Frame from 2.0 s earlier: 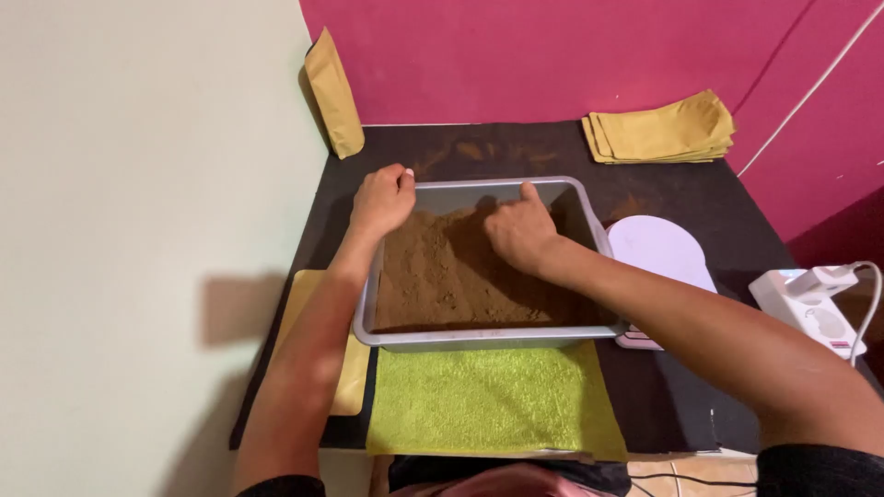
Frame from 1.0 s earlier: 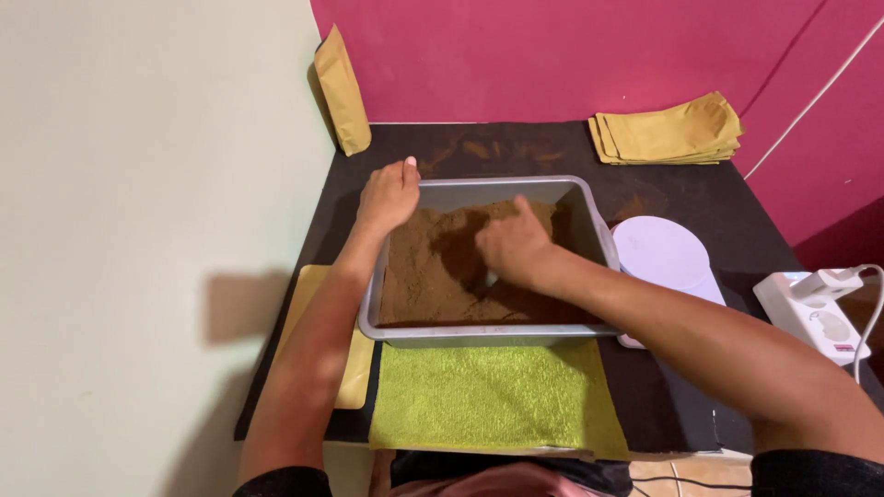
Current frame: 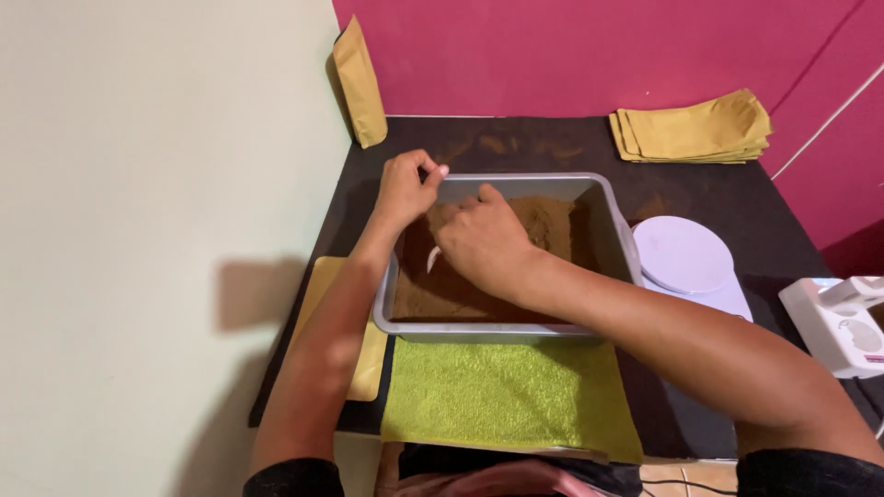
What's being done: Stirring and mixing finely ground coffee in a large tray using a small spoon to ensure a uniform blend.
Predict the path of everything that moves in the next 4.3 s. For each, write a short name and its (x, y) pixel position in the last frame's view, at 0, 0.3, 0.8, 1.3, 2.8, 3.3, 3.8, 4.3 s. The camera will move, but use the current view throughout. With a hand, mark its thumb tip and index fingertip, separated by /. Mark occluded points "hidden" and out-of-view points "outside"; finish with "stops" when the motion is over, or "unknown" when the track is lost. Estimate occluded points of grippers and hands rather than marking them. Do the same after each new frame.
small white plastic spoon: (434, 257) (413, 268) (427, 310) (425, 289) (423, 226) (457, 209) (515, 222) (559, 207)
left hand: (445, 169)/(439, 173) (430, 148)/(439, 174) (426, 150)/(437, 173) (426, 150)/(436, 174) (417, 141)/(434, 170) (415, 140)/(434, 169) (428, 151)/(435, 173) (433, 165)/(434, 180)
right hand: (449, 240)/(456, 239) (441, 252)/(449, 266) (447, 282)/(462, 307) (454, 266)/(468, 292) (438, 221)/(439, 235) (483, 209)/(486, 222) (533, 227)/(535, 240) (586, 203)/(590, 214)

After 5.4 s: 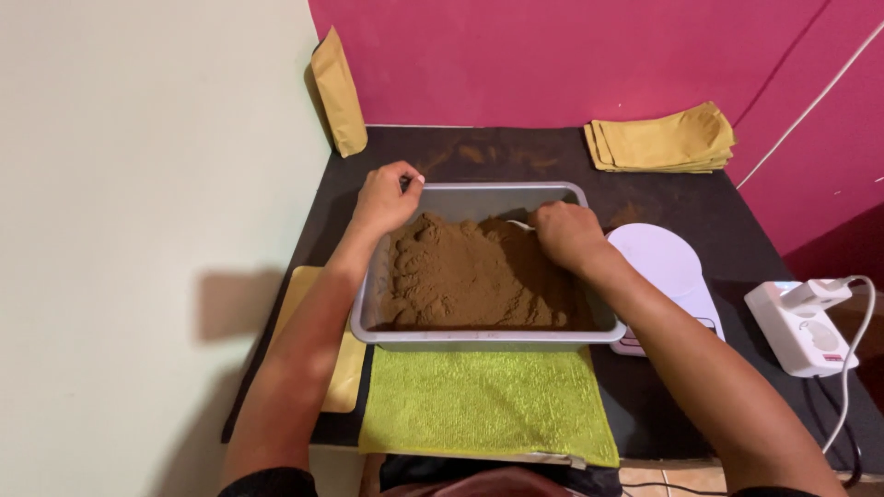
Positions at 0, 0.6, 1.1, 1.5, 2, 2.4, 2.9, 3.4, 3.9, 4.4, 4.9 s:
small white plastic spoon: (521, 225) (505, 217) (548, 216) (562, 244) (582, 287) (566, 281) (547, 274) (536, 247) (517, 252) (526, 258) (525, 255)
left hand: (418, 183)/(422, 183) (419, 185)/(423, 184) (423, 187)/(426, 185) (425, 187)/(428, 185) (426, 188)/(429, 186) (425, 187)/(428, 185) (426, 184)/(429, 184) (417, 163)/(418, 187) (420, 177)/(421, 177) (429, 189)/(424, 185) (426, 186)/(422, 182)
right hand: (544, 224)/(547, 233) (529, 222)/(536, 223) (574, 206)/(575, 218) (557, 223)/(563, 226) (602, 264)/(615, 276) (585, 249)/(591, 257) (581, 261)/(585, 272) (551, 226)/(554, 229) (547, 249)/(560, 258) (549, 261)/(555, 267) (549, 259)/(547, 258)

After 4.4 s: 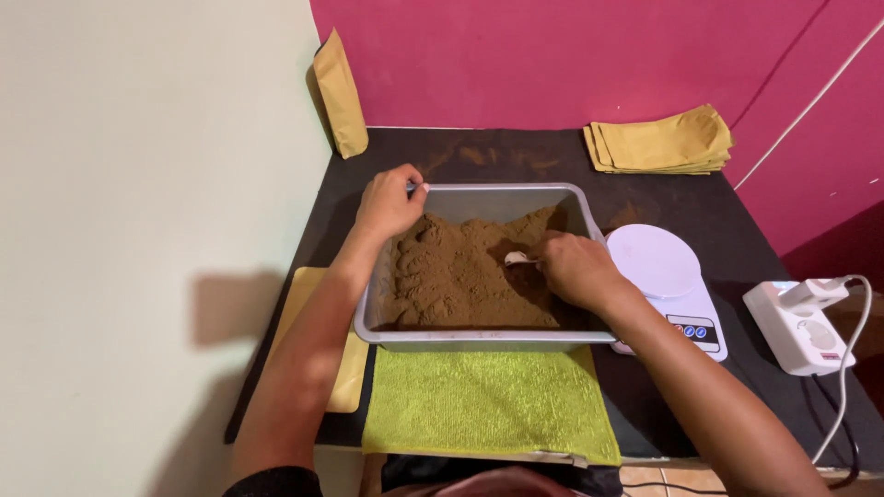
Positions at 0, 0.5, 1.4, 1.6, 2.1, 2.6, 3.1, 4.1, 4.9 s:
small white plastic spoon: (521, 258) (521, 256) (521, 257) (523, 255) (523, 257) (518, 255) (524, 281) (517, 267) (492, 254)
right hand: (544, 261)/(549, 267) (544, 259)/(542, 258) (544, 263)/(540, 260) (548, 264)/(543, 261) (552, 262)/(543, 259) (551, 263)/(557, 264) (529, 286)/(532, 285) (541, 272)/(542, 276) (521, 260)/(531, 264)

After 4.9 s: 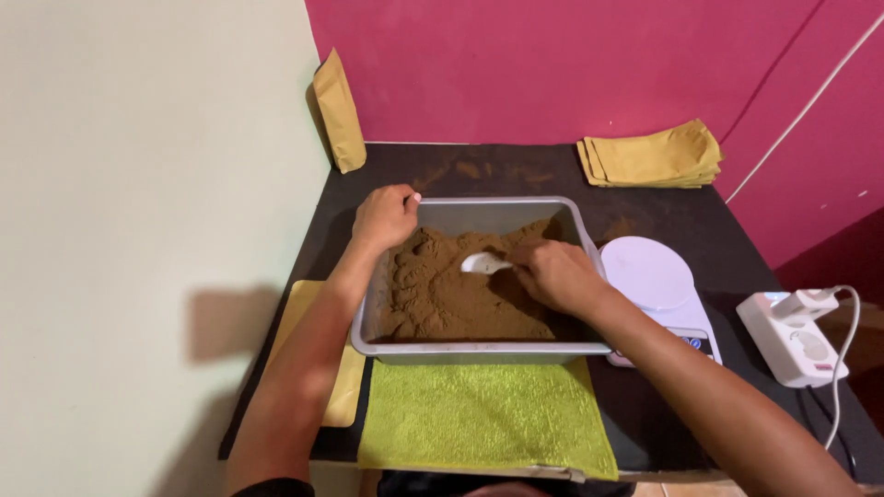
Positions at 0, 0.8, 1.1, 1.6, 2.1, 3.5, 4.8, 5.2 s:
small white plastic spoon: (486, 264) (493, 277) (496, 271) (477, 268) (497, 270) (456, 267) (428, 284) (425, 284)
left hand: (414, 200)/(416, 202) (417, 199)/(417, 205) (415, 198)/(417, 203) (415, 199)/(415, 202) (414, 198)/(416, 202) (413, 200)/(414, 208) (400, 172)/(407, 189) (405, 171)/(411, 191)
right hand: (515, 269)/(525, 274) (511, 290)/(523, 289) (525, 274)/(532, 274) (511, 278)/(506, 282) (535, 277)/(542, 282) (485, 270)/(478, 280) (435, 280)/(432, 286) (461, 274)/(468, 276)

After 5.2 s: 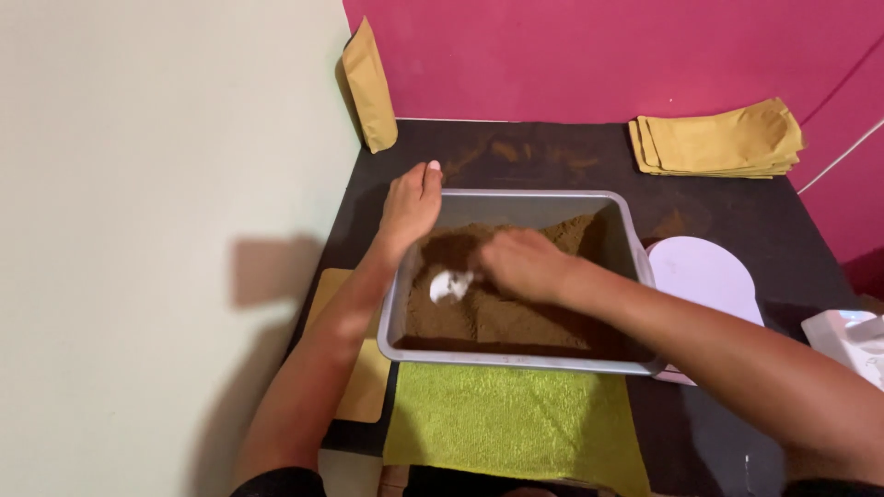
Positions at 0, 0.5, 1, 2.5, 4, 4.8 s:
small white plastic spoon: (452, 284) (477, 320) (538, 316) (588, 248) (580, 214) (609, 336)
right hand: (490, 277)/(497, 278) (503, 311)/(507, 319) (544, 311)/(550, 315) (600, 220)/(603, 233) (609, 191)/(608, 205) (636, 316)/(643, 317)

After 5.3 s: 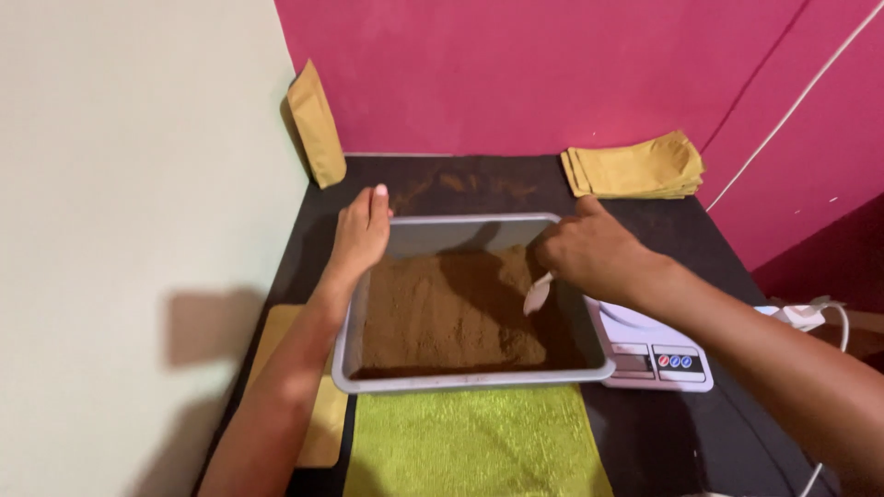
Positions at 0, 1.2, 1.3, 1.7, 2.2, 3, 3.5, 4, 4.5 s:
small white plastic spoon: (539, 290) (387, 270) (393, 254) (466, 256) (535, 297) (403, 332) (424, 327) (456, 286) (497, 266)
left hand: (380, 187)/(388, 210) (331, 177)/(355, 193) (340, 177)/(355, 190) (354, 185)/(362, 194) (359, 183)/(365, 192) (362, 185)/(368, 194) (364, 184)/(370, 193) (372, 190)/(377, 198) (377, 192)/(382, 204)
right hand: (553, 270)/(557, 269) (400, 250)/(410, 255) (409, 235)/(415, 239) (481, 234)/(486, 235) (555, 276)/(560, 289) (440, 311)/(448, 320) (445, 318)/(458, 327) (483, 281)/(491, 288) (523, 261)/(532, 260)

